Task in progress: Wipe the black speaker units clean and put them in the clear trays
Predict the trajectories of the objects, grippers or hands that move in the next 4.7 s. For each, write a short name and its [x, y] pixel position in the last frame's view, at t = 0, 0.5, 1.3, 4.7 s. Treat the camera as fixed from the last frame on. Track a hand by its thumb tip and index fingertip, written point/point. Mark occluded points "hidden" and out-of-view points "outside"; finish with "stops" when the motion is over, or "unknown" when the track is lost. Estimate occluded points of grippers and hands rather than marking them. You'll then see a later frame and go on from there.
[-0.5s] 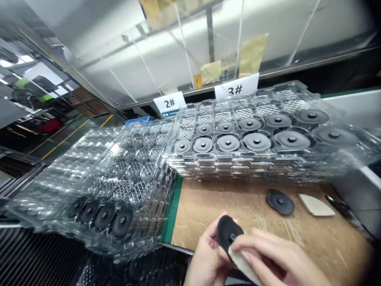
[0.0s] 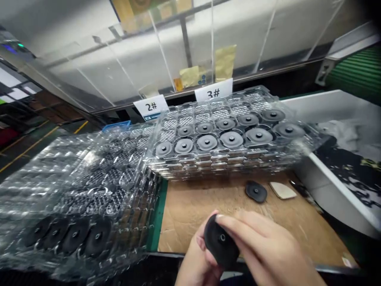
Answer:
black speaker unit: [221, 239] [220, 244] [206, 215] [214, 244]
cream wedge-shaped sponge: [221, 236] [220, 219] [202, 226] hidden
left hand: [217, 250]/[216, 217] [219, 253]/[223, 223] [204, 228]/[202, 207] [215, 246]/[210, 220]
right hand: [233, 235]/[218, 227] [228, 216]/[213, 222] [210, 228]/[197, 221] [219, 221]/[208, 221]

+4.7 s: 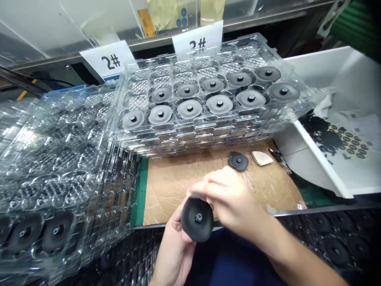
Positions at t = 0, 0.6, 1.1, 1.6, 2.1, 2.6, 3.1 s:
black speaker unit: [197, 218] [187, 204] [192, 219] [187, 225] [179, 233] [186, 217] [196, 241]
cream wedge-shaped sponge: hidden [175, 209] [211, 221] [200, 202] [195, 193] stops
left hand: [198, 222]/[193, 195] [183, 214]/[182, 192] [189, 224]/[182, 193] unknown
right hand: [203, 197]/[191, 198] [200, 215]/[184, 208] [211, 222]/[195, 223] [199, 221]/[182, 224] [205, 192]/[194, 188] [211, 212]/[200, 210] [207, 259]/[198, 248]

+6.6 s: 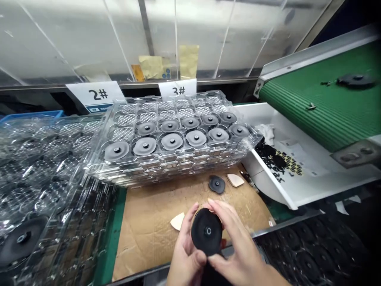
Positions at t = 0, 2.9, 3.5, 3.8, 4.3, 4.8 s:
black speaker unit: [207, 231] hidden hidden [23, 240] stops
black speaker unit: [279, 161] [287, 164] [272, 178] [199, 228] [188, 233] [184, 243]
right hand: [212, 245]/[211, 206] [278, 162]/[279, 158] [271, 186]/[275, 180] [207, 254]/[203, 218] [196, 254]/[197, 206] [211, 228]/[199, 215]

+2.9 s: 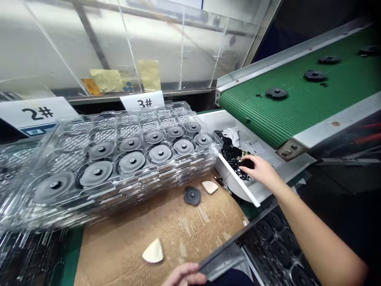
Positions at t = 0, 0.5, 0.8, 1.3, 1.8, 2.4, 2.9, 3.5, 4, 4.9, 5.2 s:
black speaker unit: [247, 164] [233, 187] [165, 261] [150, 272] outside outside [155, 283] outside outside [127, 285] outside
right hand: [241, 163]/[242, 159] [230, 194]/[233, 187] outside/[170, 246] outside/[162, 234] [179, 255]/[165, 243] [179, 280]/[160, 266] [172, 252]/[167, 247] [169, 242]/[171, 258] [161, 262]/[152, 267] [141, 272]/outside [126, 285]/outside

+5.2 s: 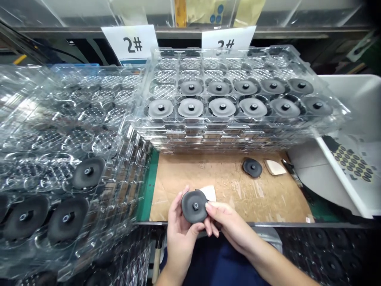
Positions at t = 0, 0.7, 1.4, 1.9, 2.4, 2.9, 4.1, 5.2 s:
black speaker unit: [195, 207] [176, 201] [198, 213] [236, 219] [234, 215] [232, 212] [225, 203] [239, 224]
cream wedge-shaped sponge: [209, 193] [194, 201] [211, 239] [230, 217] [247, 196] [235, 197] [246, 193] [231, 204]
left hand: [202, 217]/[181, 195] [167, 206]/[170, 188] [199, 220]/[197, 192] [233, 232]/[225, 198] unknown
right hand: [206, 202]/[206, 223] [200, 202]/[195, 199] [204, 220]/[189, 223] [256, 222]/[239, 219] [257, 204]/[240, 201] [240, 199]/[232, 194] [247, 199]/[235, 187] [254, 205]/[233, 205]

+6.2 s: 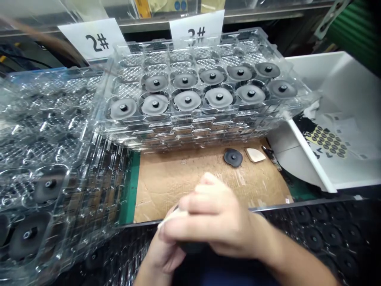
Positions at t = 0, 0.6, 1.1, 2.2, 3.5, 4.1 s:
black speaker unit: [192, 245] [193, 206] [196, 197] [189, 207] [187, 206] [189, 210]
cream wedge-shaped sponge: [170, 218] [220, 227] [184, 208] [210, 190] [195, 227] [195, 225]
left hand: [182, 216]/[195, 200] [185, 224]/[188, 183] [195, 214]/[191, 185] [169, 216]/[187, 187] [190, 207]/[186, 184] [194, 215]/[185, 186]
right hand: [196, 217]/[179, 220] [218, 216]/[208, 212] [207, 223]/[193, 216] [216, 190]/[209, 181] [193, 218]/[177, 213] [207, 226]/[190, 217]

